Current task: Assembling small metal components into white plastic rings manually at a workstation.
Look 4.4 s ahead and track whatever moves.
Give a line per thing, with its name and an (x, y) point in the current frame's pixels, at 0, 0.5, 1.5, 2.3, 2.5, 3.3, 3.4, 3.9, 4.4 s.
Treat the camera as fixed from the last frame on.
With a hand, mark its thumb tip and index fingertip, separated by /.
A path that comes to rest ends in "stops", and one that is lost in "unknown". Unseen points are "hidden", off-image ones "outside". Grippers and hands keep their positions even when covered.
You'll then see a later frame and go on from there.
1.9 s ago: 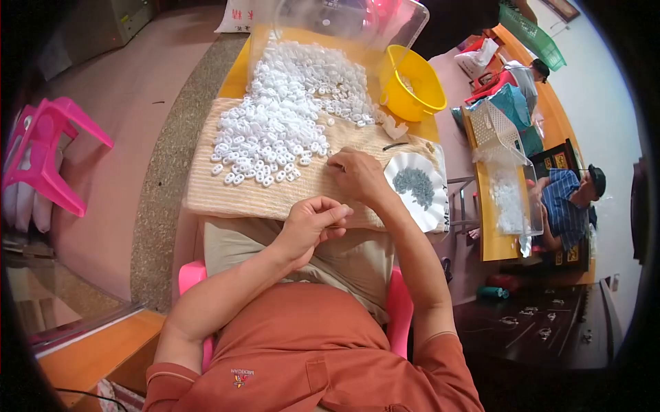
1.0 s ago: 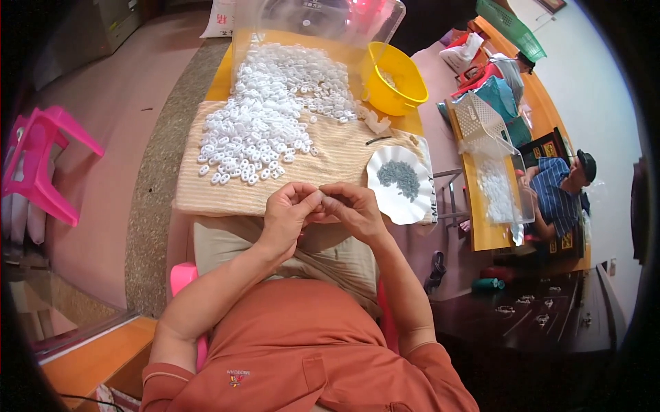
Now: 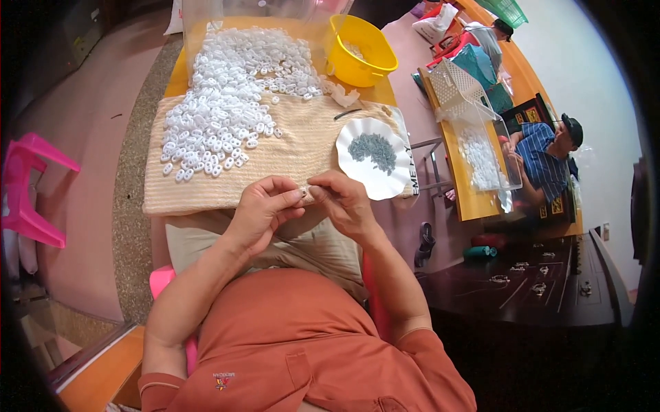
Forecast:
small white plastic insert: (305, 193) (306, 195) (308, 199) (312, 195) (312, 199) stops
tiny metal spring: hidden hidden (366, 162) (313, 191) (314, 193) (320, 196) hidden hidden hidden
left hand: (296, 192)/(296, 189) (301, 197)/(299, 193) (302, 201)/(307, 195) (307, 196)/(313, 199) (311, 202)/(314, 203) (308, 199)/(312, 204) (309, 198)/(311, 204) (312, 203)/(315, 208) (312, 204)/(317, 210)
right hand: (314, 192)/(311, 185) (383, 167)/(377, 164) (368, 165)/(371, 161) (321, 192)/(333, 191) (320, 194)/(329, 190) (323, 199)/(327, 192) (340, 187)/(343, 183) (331, 195)/(329, 192) (322, 204)/(318, 203)

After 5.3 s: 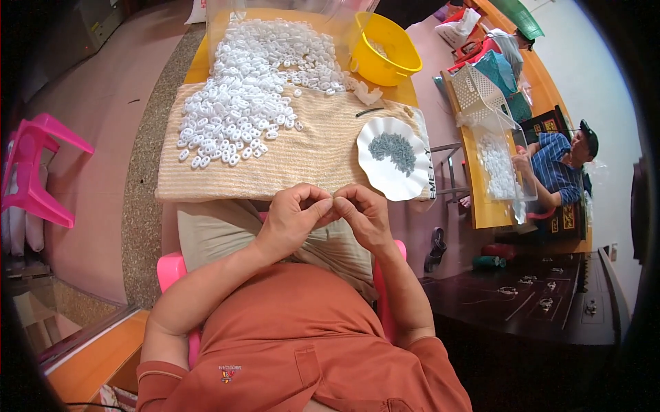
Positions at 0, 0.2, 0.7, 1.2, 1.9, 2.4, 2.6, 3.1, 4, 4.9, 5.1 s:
small white plastic insert: (332, 199) (332, 199) (335, 201) (336, 207) (334, 210) (328, 199) (327, 198) (327, 198) (327, 199) (325, 191) (311, 171)
left hand: (330, 202)/(332, 203) (329, 201)/(332, 202) (327, 202)/(334, 197) (331, 208)/(333, 202) (330, 207)/(331, 202) (323, 199)/(323, 192) (323, 199)/(323, 193) (322, 198)/(323, 192) (323, 201)/(324, 195) (320, 194)/(322, 187) (305, 173)/(306, 165)
right hand: (338, 201)/(334, 200) (338, 201)/(333, 200) (341, 197)/(339, 195) (342, 197)/(342, 196) (339, 197)/(337, 198) (338, 199)/(336, 200) (338, 200)/(335, 199) (338, 199)/(335, 200) (336, 201)/(333, 201) (336, 193)/(330, 190) (335, 173)/(330, 168)

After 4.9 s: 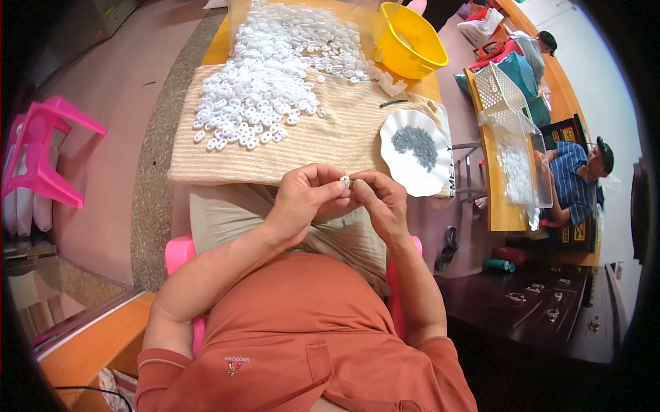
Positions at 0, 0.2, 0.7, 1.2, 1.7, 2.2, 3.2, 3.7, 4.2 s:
small white plastic insert: (345, 181) (332, 159) (284, 116) (280, 116) (285, 121) (290, 127) (293, 135) (305, 147) (312, 156)
white oval plastic ring: (293, 119) (293, 119) (297, 128) (302, 136) (309, 147) (314, 145) (325, 148) stops
left hand: (340, 183)/(342, 176) (326, 161)/(327, 153) (275, 121)/(275, 111) (276, 122)/(274, 114) (279, 126)/(279, 118) (284, 132)/(284, 124) (289, 139)/(288, 134) (301, 149)/(302, 145) (306, 158)/(307, 152)
right hand: (357, 183)/(350, 180) (357, 163)/(352, 157) (299, 129)/(299, 122) (301, 141)/(306, 135) (314, 152)/(313, 146) (329, 157)/(319, 145) (345, 171)/(333, 160) (332, 168)/(332, 151) (331, 170)/(328, 152)

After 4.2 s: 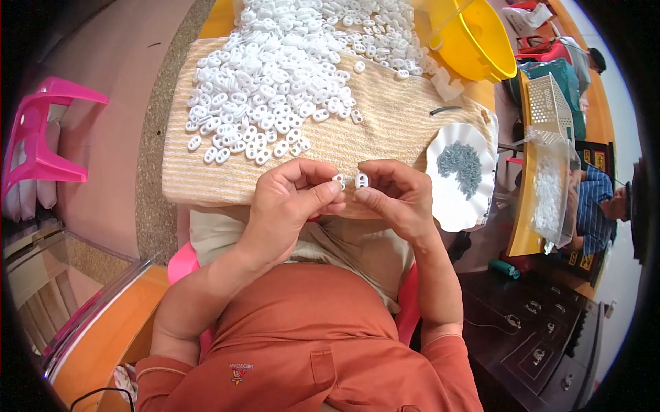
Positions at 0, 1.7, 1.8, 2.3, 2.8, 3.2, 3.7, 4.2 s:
small white plastic insert: (339, 181) (342, 188) (342, 188) (344, 191) (347, 193) (351, 196) (353, 205) (357, 212)
white oval plastic ring: (361, 181) (357, 186) (356, 187) (354, 190) (356, 192) (361, 197) (364, 208) (364, 220)
left hand: (332, 185)/(333, 174) (336, 190)/(339, 180) (337, 190)/(339, 181) (339, 191)/(340, 184) (340, 193)/(344, 185) (343, 197)/(348, 189) (349, 205)/(343, 200) (353, 213)/(344, 213)
right hand: (361, 196)/(360, 170) (359, 200)/(355, 174) (359, 202)/(355, 175) (356, 205)/(351, 180) (357, 206)/(352, 180) (362, 210)/(357, 182) (366, 223)/(358, 191) (365, 232)/(356, 201)

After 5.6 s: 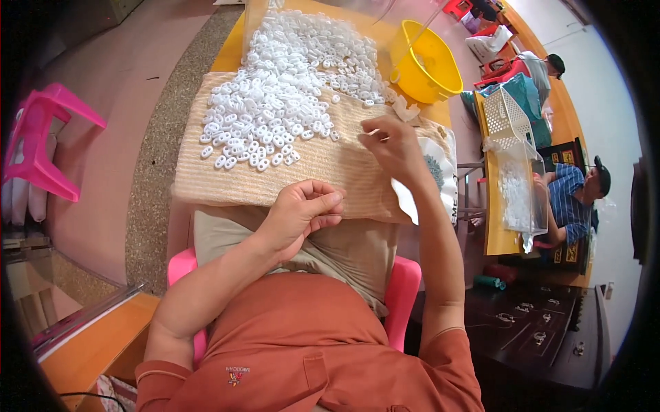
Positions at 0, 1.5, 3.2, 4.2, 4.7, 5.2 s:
right hand: (366, 137)/(366, 126) (341, 191)/(336, 183) (430, 191)/(429, 185) (426, 195)/(424, 189) (423, 195)/(424, 194) (423, 193)/(423, 180)

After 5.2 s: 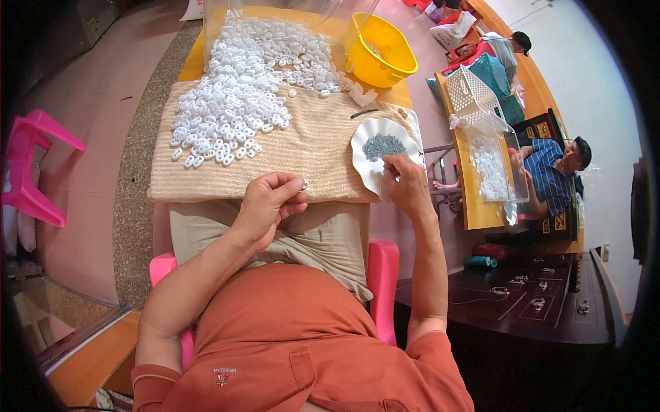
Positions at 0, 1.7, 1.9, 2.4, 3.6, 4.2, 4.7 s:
small white plastic insert: (304, 186) (318, 190) (316, 192) (315, 190) (311, 190) (309, 195) (308, 195)
left hand: (298, 180)/(300, 182) (310, 191)/(313, 187) (309, 192)/(311, 188) (309, 189)/(311, 187) (304, 191)/(307, 186) (306, 195)/(308, 190) (306, 196)/(307, 192)
right hand: (390, 171)/(388, 159) (324, 190)/(327, 182) (323, 193)/(323, 183) (322, 192)/(317, 189) (319, 192)/(316, 191) (316, 194)/(313, 195) (314, 192)/(309, 195)

